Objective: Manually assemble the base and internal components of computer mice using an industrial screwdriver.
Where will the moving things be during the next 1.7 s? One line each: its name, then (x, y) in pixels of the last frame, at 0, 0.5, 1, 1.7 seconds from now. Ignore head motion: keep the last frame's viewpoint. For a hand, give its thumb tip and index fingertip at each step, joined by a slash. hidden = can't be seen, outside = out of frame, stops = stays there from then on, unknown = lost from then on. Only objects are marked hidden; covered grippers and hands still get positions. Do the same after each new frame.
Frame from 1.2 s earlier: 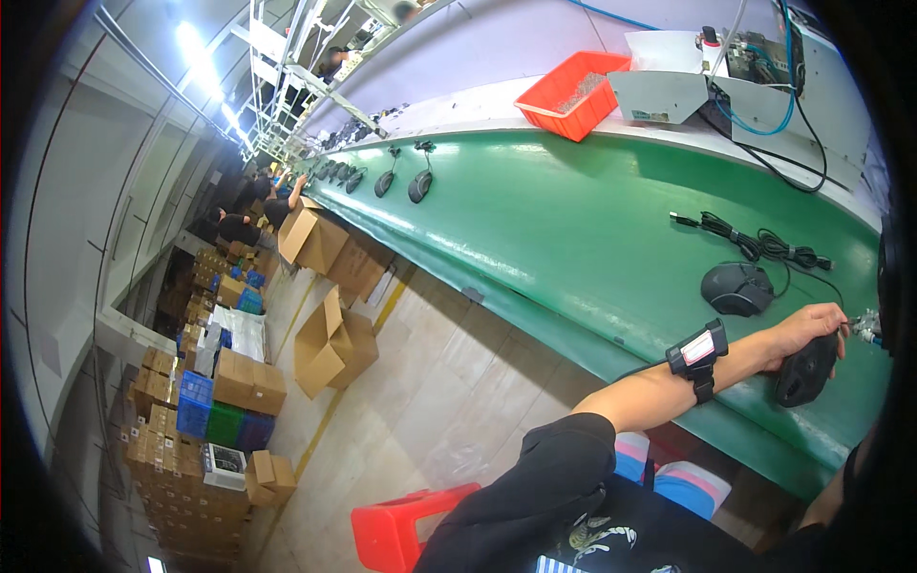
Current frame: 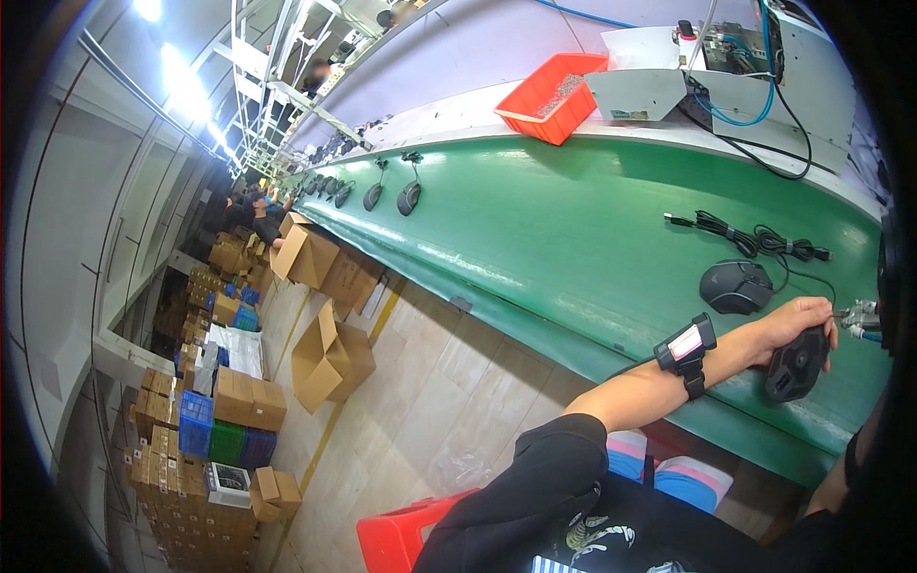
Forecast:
black wired computer mouse: (797, 364) (793, 369) (799, 359) (796, 339)
left hand: (828, 299)/(822, 328) (825, 299)/(823, 332) (812, 304)/(824, 285) (802, 275)/(825, 317)

